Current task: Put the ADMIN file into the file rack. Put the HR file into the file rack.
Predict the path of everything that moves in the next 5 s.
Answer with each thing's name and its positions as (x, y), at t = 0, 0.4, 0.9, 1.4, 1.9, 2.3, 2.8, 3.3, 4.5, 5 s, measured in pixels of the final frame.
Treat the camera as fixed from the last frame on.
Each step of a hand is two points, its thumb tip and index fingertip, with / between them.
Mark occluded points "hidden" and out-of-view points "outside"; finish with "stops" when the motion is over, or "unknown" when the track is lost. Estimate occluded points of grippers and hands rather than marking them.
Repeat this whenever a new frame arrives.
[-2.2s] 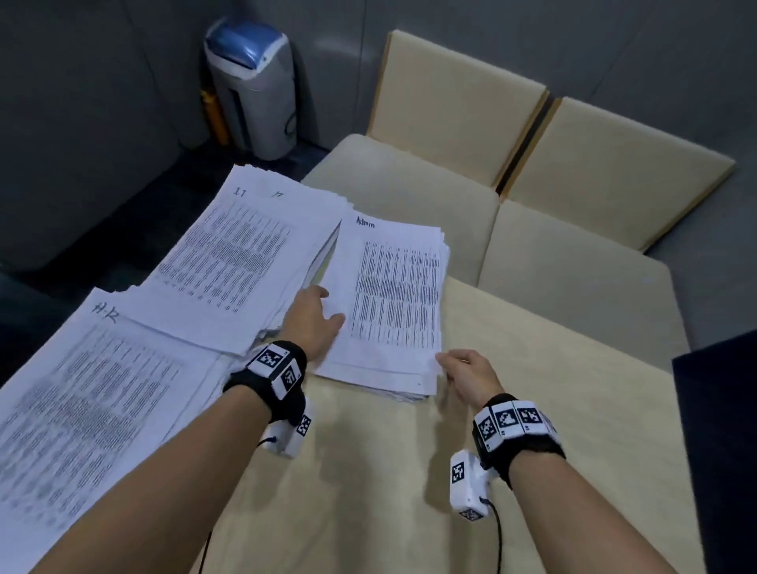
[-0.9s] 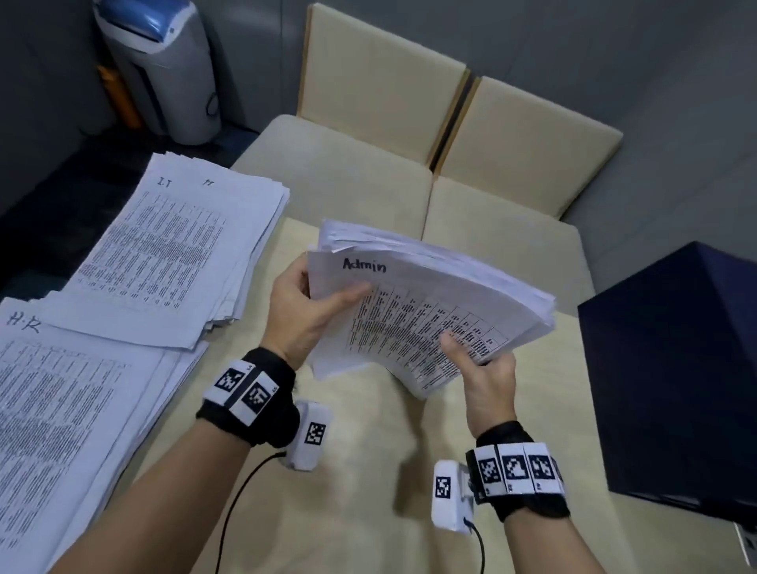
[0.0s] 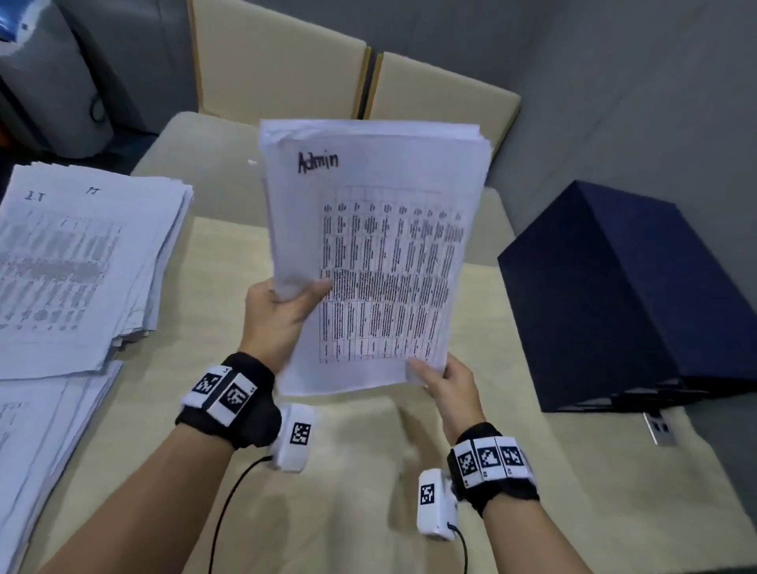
paper stack labeled Admin: (371, 260) (520, 340) (745, 521) outside (750, 493) (710, 433) hidden hidden hidden hidden
paper stack labeled HR: (30, 444) (30, 444) (30, 444) (30, 444) (30, 444) (30, 444) (30, 444) (30, 444) (147, 537) (431, 359)
left hand: (327, 283)/(325, 284) (491, 364)/(474, 345) (706, 546)/(695, 520) (706, 520)/(704, 510) (659, 412)/(638, 416) (508, 568)/outside (431, 564)/outside (67, 547)/(69, 556) (67, 516)/(22, 537) (373, 392)/(358, 372)
right hand: (412, 361)/(412, 352) (585, 430)/(580, 413) outside outside outside (750, 469)/outside (638, 428)/(645, 417) (337, 469)/(328, 470) (215, 494)/(224, 465) (504, 406)/(495, 380)

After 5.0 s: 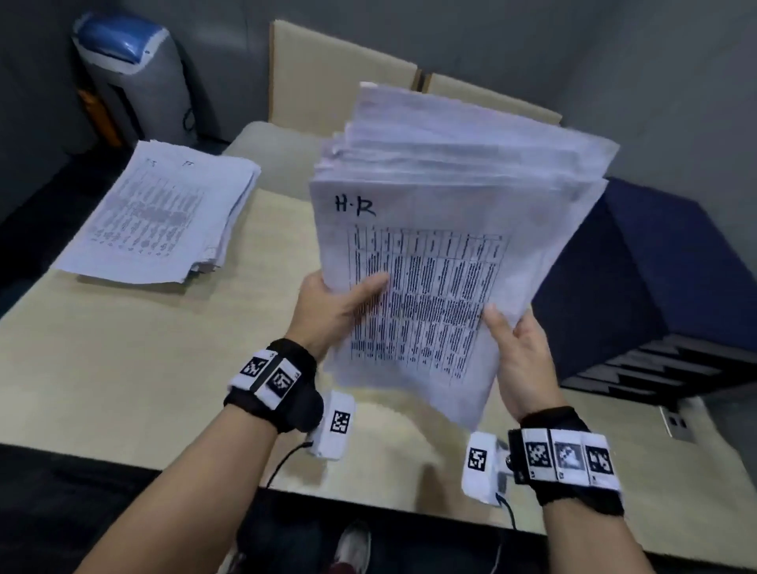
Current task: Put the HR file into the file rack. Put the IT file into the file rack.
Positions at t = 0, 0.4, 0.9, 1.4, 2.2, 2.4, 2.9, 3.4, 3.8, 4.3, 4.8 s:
paper stack labeled HR: (432, 272) (446, 305) (447, 289) (425, 256) (696, 453) (740, 513) outside (695, 369) hidden hidden hidden
left hand: (382, 280)/(373, 274) (442, 278)/(398, 260) (426, 266)/(399, 254) (407, 253)/(408, 250) (636, 418)/(635, 414) (697, 471)/(695, 468) (717, 404)/(716, 419) (481, 491)/(479, 504) (440, 438)/(435, 451) (334, 356)/(330, 364) (119, 246)/(112, 246)
right hand: (487, 309)/(482, 291) (487, 321)/(501, 304) (471, 303)/(481, 293) (481, 358)/(488, 361) outside outside outside outside (699, 362)/(684, 346) (432, 348)/(427, 350) (261, 255)/(263, 262)

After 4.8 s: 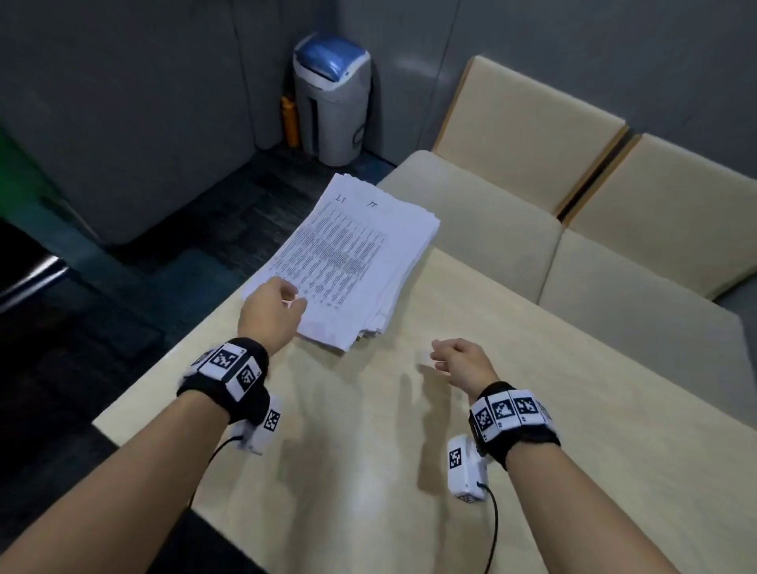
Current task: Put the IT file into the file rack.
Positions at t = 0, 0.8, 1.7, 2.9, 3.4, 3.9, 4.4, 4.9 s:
paper stack labeled IT: (343, 258) (348, 268) (604, 328) (670, 366) (652, 367) (655, 375) (632, 363) (682, 375)
left hand: (302, 299)/(295, 295) (344, 224)/(319, 235) (543, 335)/(528, 304) (658, 274)/(616, 253) (615, 333)/(587, 287) (602, 337)/(602, 300) (601, 337)/(564, 283) (654, 361)/(644, 341)
right hand: (431, 343)/(432, 351) (392, 251)/(400, 271) (644, 404)/(665, 380) outside outside outside (643, 399)/(672, 375) (718, 539)/(724, 529)

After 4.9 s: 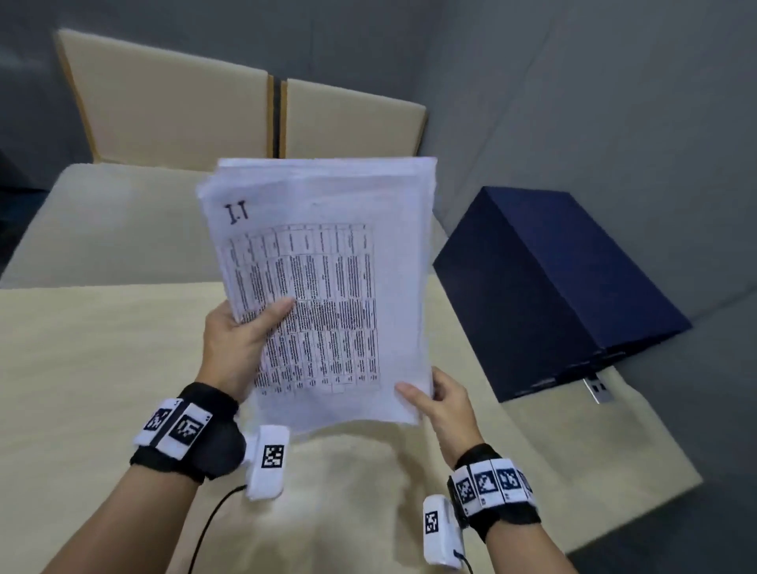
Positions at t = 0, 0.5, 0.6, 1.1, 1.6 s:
paper stack labeled IT: (325, 293) (496, 395) (522, 422) (645, 528) (659, 459)
left hand: (287, 303)/(281, 288) (458, 404)/(445, 386) (484, 434)/(469, 417) (556, 505)/(545, 496) (627, 449)/(606, 456)
right hand: (401, 384)/(405, 373) (590, 453)/(589, 419) (612, 468)/(606, 440) (717, 533)/(695, 510) (735, 503)/(721, 485)

